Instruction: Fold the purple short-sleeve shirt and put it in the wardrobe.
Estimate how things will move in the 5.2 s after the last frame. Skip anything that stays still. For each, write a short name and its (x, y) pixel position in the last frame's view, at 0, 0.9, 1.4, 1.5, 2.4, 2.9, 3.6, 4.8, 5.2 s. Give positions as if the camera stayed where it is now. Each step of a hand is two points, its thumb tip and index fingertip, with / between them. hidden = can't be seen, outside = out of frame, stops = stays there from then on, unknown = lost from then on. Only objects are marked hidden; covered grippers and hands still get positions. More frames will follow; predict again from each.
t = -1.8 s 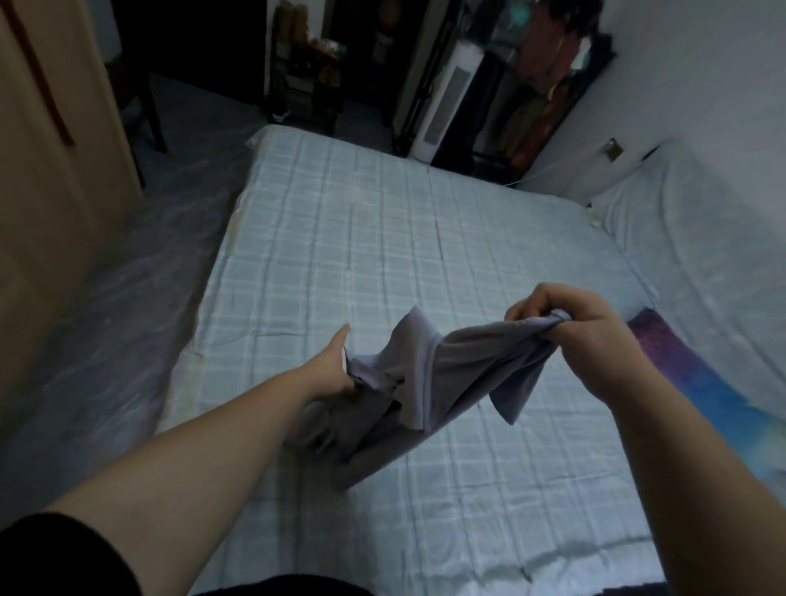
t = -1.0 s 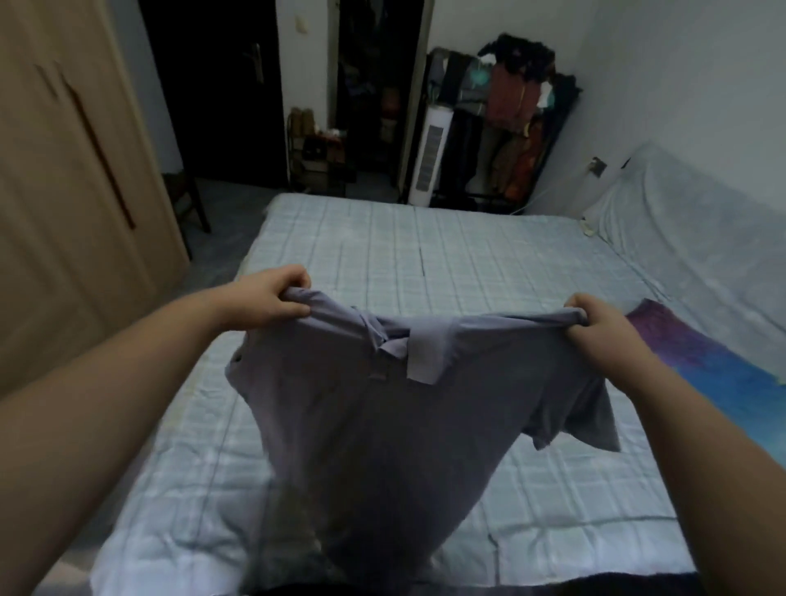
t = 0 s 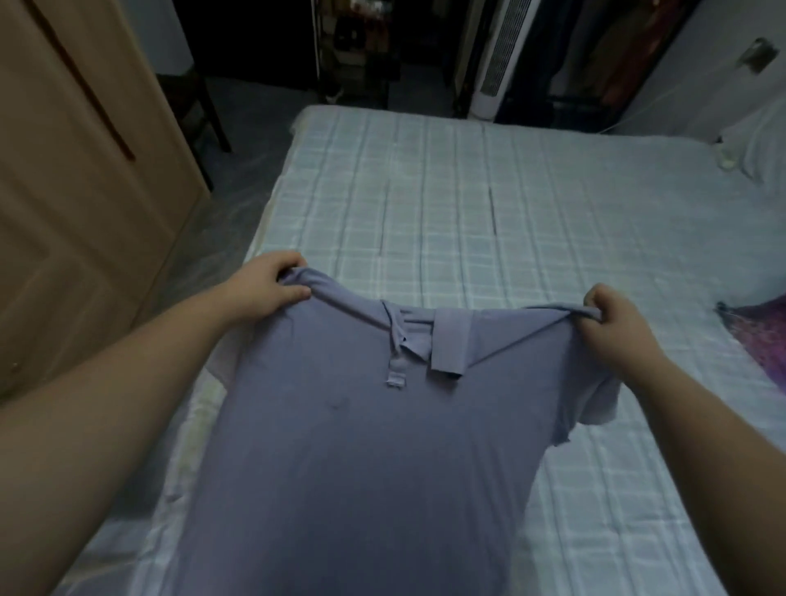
purple short-sleeve polo shirt: (381, 461) (402, 376) (410, 388) (410, 390) (387, 469) (398, 466) (398, 399) (453, 390) (418, 406)
left hand: (310, 294)/(301, 285) (367, 348)/(367, 333) (376, 512)/(378, 472) (366, 514)/(373, 476) outside/(283, 585) (327, 567)/(344, 529) (478, 361)/(479, 340) (471, 368)/(473, 348) (406, 360)/(411, 339)
right hand: (580, 316)/(593, 320) (449, 357)/(451, 336) (462, 497)/(463, 460) (469, 516)/(468, 475) outside/(480, 588) (516, 561)/(501, 532) (501, 348)/(504, 337) (545, 359)/(547, 364) (443, 358)/(445, 362)

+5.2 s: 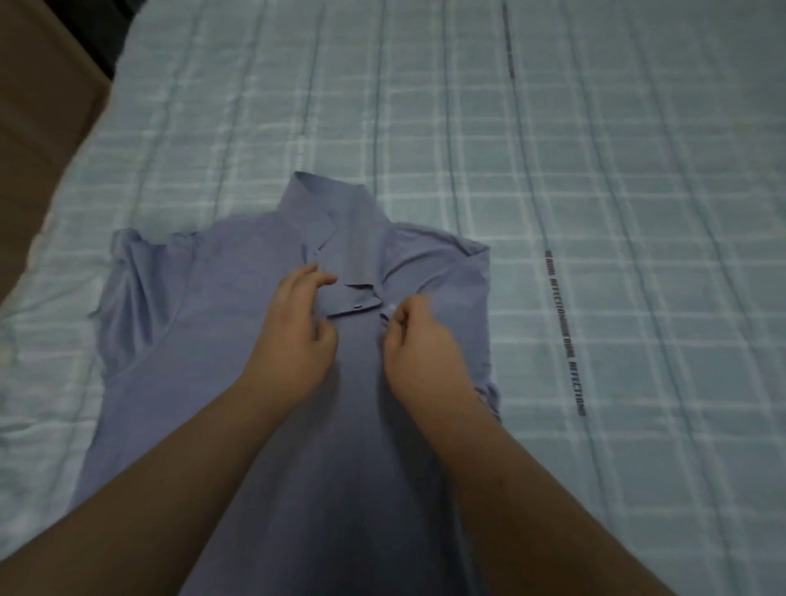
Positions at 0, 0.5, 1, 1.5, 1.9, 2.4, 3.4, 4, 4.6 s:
purple short-sleeve polo shirt: (325, 430) (237, 409) (223, 375) (100, 382) (168, 386) (276, 438) (305, 380) (314, 436) (299, 509)
left hand: (317, 323)/(331, 280) (24, 324)/(22, 289) (128, 254)/(130, 268) (4, 285)/outside (16, 285)/(26, 278) (237, 344)/(255, 326) (259, 216)/(273, 202) (236, 305)/(263, 269) outside
right hand: (394, 315)/(401, 321) (165, 313)/(161, 318) (141, 317)/(152, 282) (95, 324)/(121, 283) (95, 327)/(122, 288) (301, 370)/(318, 323) (414, 260)/(403, 237) (423, 317)/(411, 281) outside

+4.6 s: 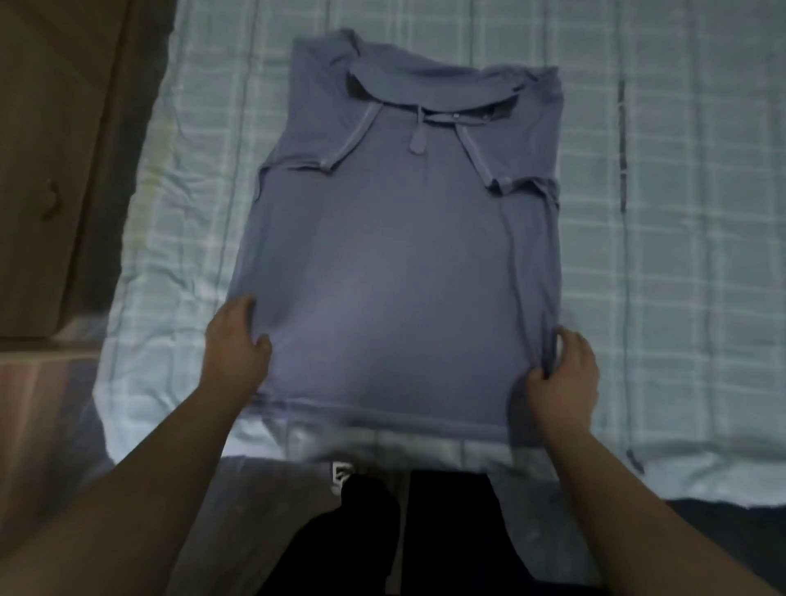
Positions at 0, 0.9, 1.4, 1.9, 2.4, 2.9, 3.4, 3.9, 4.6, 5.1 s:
purple short-sleeve polo shirt: (405, 252) (384, 323) (403, 196) (412, 171) (428, 155) (411, 164) (457, 185) (448, 176) (344, 160) (331, 145)
left hand: (265, 338)/(252, 307) (161, 430)/(154, 435) (140, 149)/(142, 145) (292, 63)/(293, 52) (400, 126)/(411, 98) (524, 227)/(535, 207) (541, 133)/(569, 130) (526, 98)/(540, 98) (266, 103)/(294, 107) (266, 166)/(275, 144)
right hand: (538, 374)/(558, 340) (612, 467)/(612, 479) (658, 170)/(669, 176) (575, 89)/(567, 117) (558, 148)/(574, 127) (541, 243)/(550, 245) (554, 251)/(548, 255) (545, 238)/(550, 233) (263, 231)/(266, 200) (384, 229)/(389, 192)

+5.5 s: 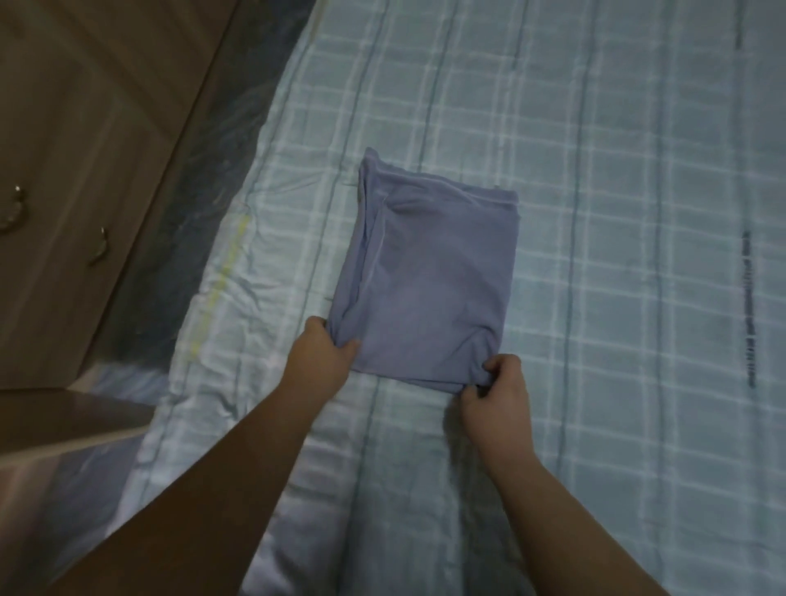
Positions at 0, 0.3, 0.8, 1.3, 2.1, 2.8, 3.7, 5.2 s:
purple short-sleeve polo shirt: (427, 280) (429, 299) (418, 443) (437, 405) (428, 368) (427, 363) hidden hidden
left hand: (355, 338)/(336, 338) (340, 353)/(338, 364) (325, 536)/(328, 533) (306, 385)/(338, 385) (415, 378)/(399, 338) (358, 360)/(348, 360) unknown
right hand: (477, 389)/(484, 376) (503, 399)/(508, 384) (524, 576)/(499, 563) (553, 428)/(550, 395) (465, 380)/(466, 338) (486, 372)/(491, 375) unknown

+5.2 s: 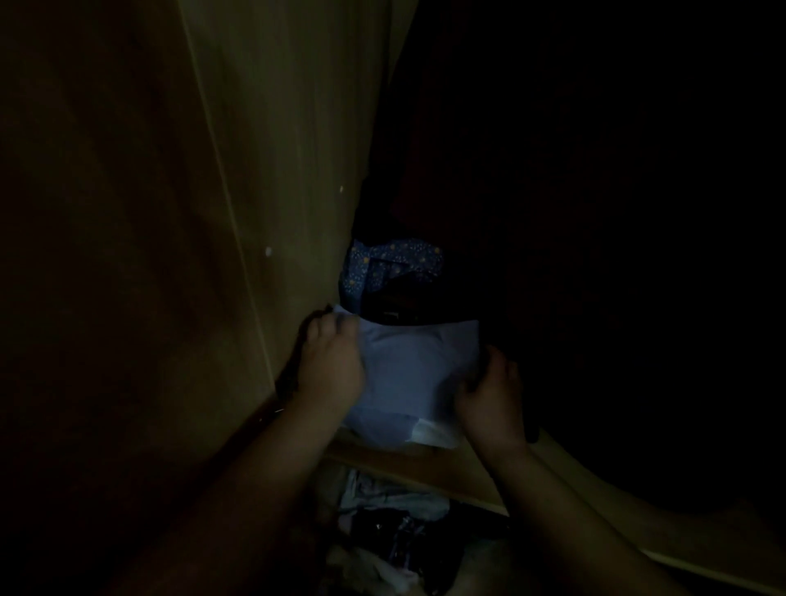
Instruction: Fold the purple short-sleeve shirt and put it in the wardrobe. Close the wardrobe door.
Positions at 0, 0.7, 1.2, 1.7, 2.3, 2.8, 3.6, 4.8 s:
purple short-sleeve polo shirt: (405, 371) (410, 385) (392, 386) stops
wooden wardrobe door: (104, 270) (104, 270) (104, 270) (104, 270) (104, 270) (104, 270) (104, 270) (179, 419)
left hand: (354, 349)/(353, 318) (403, 369)/(400, 336) outside unknown
right hand: (465, 383)/(480, 351) (461, 403)/(462, 379) outside unknown

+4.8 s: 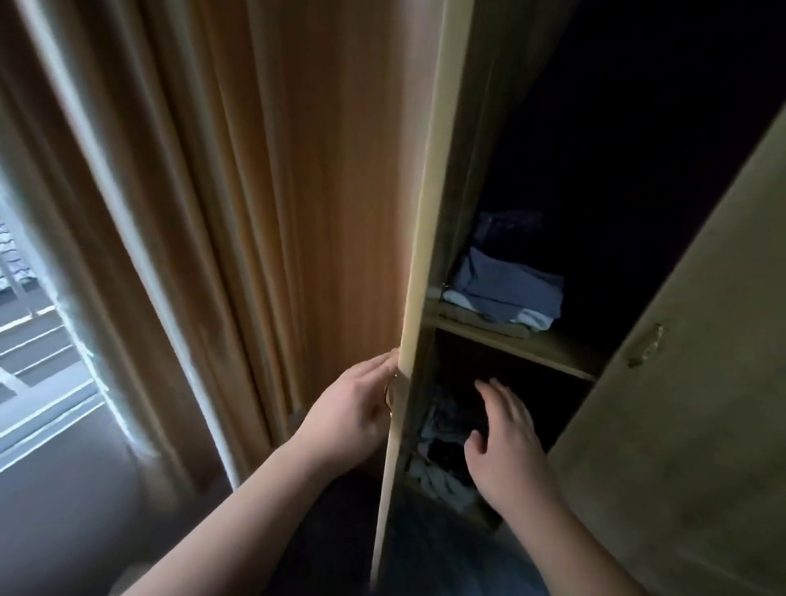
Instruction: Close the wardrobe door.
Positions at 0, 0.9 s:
wooden wardrobe door: (424, 258) (585, 217)
left hand: (382, 403)/(417, 351) (599, 349)/(629, 304)
right hand: (471, 429)/(477, 377) (669, 361)/(680, 316)

